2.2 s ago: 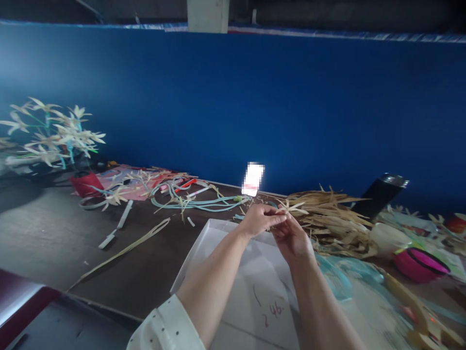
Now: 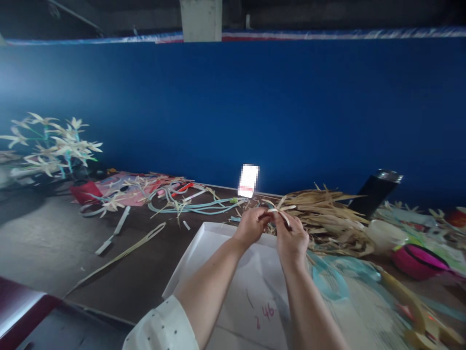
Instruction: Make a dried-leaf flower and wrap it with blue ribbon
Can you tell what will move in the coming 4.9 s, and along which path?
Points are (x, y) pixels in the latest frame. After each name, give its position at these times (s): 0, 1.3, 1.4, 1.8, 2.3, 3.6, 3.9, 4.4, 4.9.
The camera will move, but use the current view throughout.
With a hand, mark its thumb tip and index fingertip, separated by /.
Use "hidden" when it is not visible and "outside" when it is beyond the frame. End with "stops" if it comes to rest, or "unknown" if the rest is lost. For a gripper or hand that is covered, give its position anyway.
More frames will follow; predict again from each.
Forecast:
left hand: (273, 217)/(275, 217) (278, 224)/(285, 216) (277, 223)/(282, 221) (271, 221)/(277, 222) (273, 220)/(273, 224) (276, 221)/(277, 223) (274, 221)/(276, 221) (271, 216)/(274, 214) (274, 217)/(274, 220)

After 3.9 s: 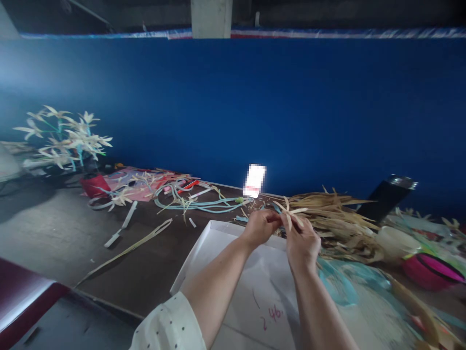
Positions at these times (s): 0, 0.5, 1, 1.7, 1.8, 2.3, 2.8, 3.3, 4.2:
small dried-leaf flower: (288, 212) (285, 209) (285, 211) (289, 214) (290, 215) (271, 203) (280, 212) (282, 214) (283, 216)
left hand: (281, 222)/(284, 223) (279, 217)/(282, 215) (282, 218)/(281, 222) (282, 223)/(282, 228) (283, 223)/(281, 228) (271, 210)/(270, 211) (281, 218)/(277, 219) (282, 221)/(278, 223) (281, 217)/(284, 215)
right hand: (285, 216)/(284, 214) (280, 214)/(289, 206) (282, 215)/(284, 213) (286, 216)/(286, 219) (285, 215)/(285, 218) (276, 217)/(290, 206) (294, 213)/(291, 210) (294, 213)/(291, 213) (289, 215)/(292, 215)

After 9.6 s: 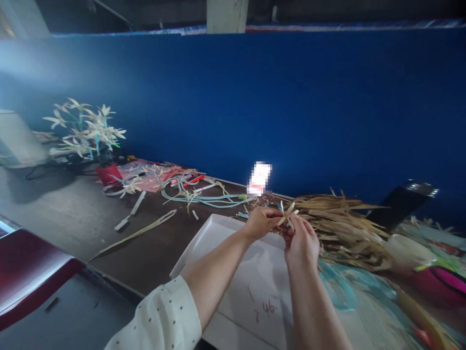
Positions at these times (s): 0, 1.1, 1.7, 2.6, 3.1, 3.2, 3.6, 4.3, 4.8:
small dried-leaf flower: (286, 215) (286, 215) (286, 215) (285, 215) (285, 213) (285, 213) (280, 210) (272, 205) (278, 210)
left hand: (289, 219)/(290, 217) (290, 217)/(288, 218) (289, 218)/(286, 218) (288, 218)/(284, 218) (287, 217)/(282, 217) (287, 216)/(283, 217) (283, 211)/(280, 211) (276, 206)/(276, 211) (282, 212)/(280, 212)
right hand: (291, 214)/(294, 218) (293, 215)/(296, 221) (292, 216)/(294, 219) (291, 216)/(291, 217) (294, 216)/(293, 213) (294, 217)/(293, 214) (293, 216)/(291, 215) (280, 216)/(281, 217) (292, 213)/(289, 213)

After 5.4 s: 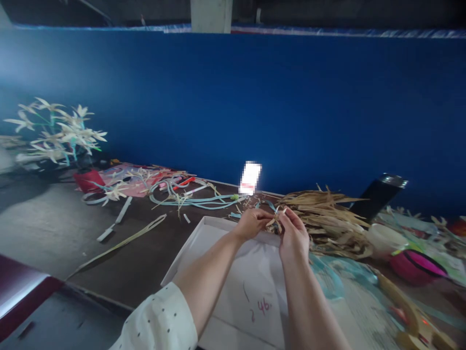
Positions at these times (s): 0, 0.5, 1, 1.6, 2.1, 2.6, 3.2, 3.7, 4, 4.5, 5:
small dried-leaf flower: (277, 217) (274, 217) (277, 221) (259, 202) (244, 190) (251, 195) (260, 201) (266, 205) (265, 205) (258, 201) (256, 199)
left hand: (275, 219)/(277, 219) (276, 220)/(277, 221) (279, 225)/(277, 229) (258, 203)/(258, 203) (244, 193)/(243, 193) (253, 196)/(252, 197) (261, 204)/(260, 203) (266, 210)/(266, 209) (265, 208)/(264, 208) (259, 203)/(257, 202) (254, 200)/(251, 201)
right hand: (280, 212)/(287, 208) (282, 211)/(284, 210) (274, 214)/(282, 210) (288, 212)/(296, 210) (276, 210)/(279, 214) (270, 212)/(270, 213) (273, 211)/(268, 210) (269, 213)/(263, 214) (268, 213)/(262, 215) (268, 213)/(269, 211) (275, 213)/(278, 211)

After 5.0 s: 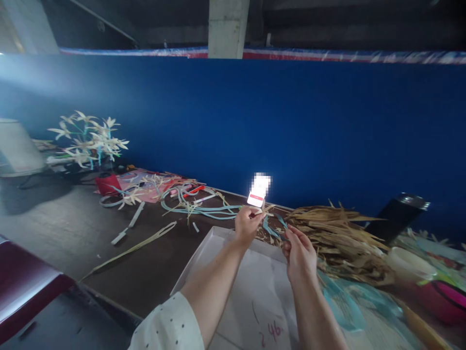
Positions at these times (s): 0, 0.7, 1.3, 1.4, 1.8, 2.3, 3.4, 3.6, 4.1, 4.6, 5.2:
black-handled scissors: hidden hidden hidden (293, 248) (293, 248) (292, 245) (305, 212) (297, 214) (329, 226) (286, 239) (286, 241)
right hand: (286, 228)/(289, 226) (289, 227)/(290, 231) (296, 227)/(296, 236) (318, 231)/(314, 245) (312, 235)/(313, 232) (298, 248)/(296, 243) (307, 216)/(313, 216) (304, 214)/(300, 220) (325, 233)/(322, 225) (287, 242)/(278, 240) (287, 244)/(277, 242)

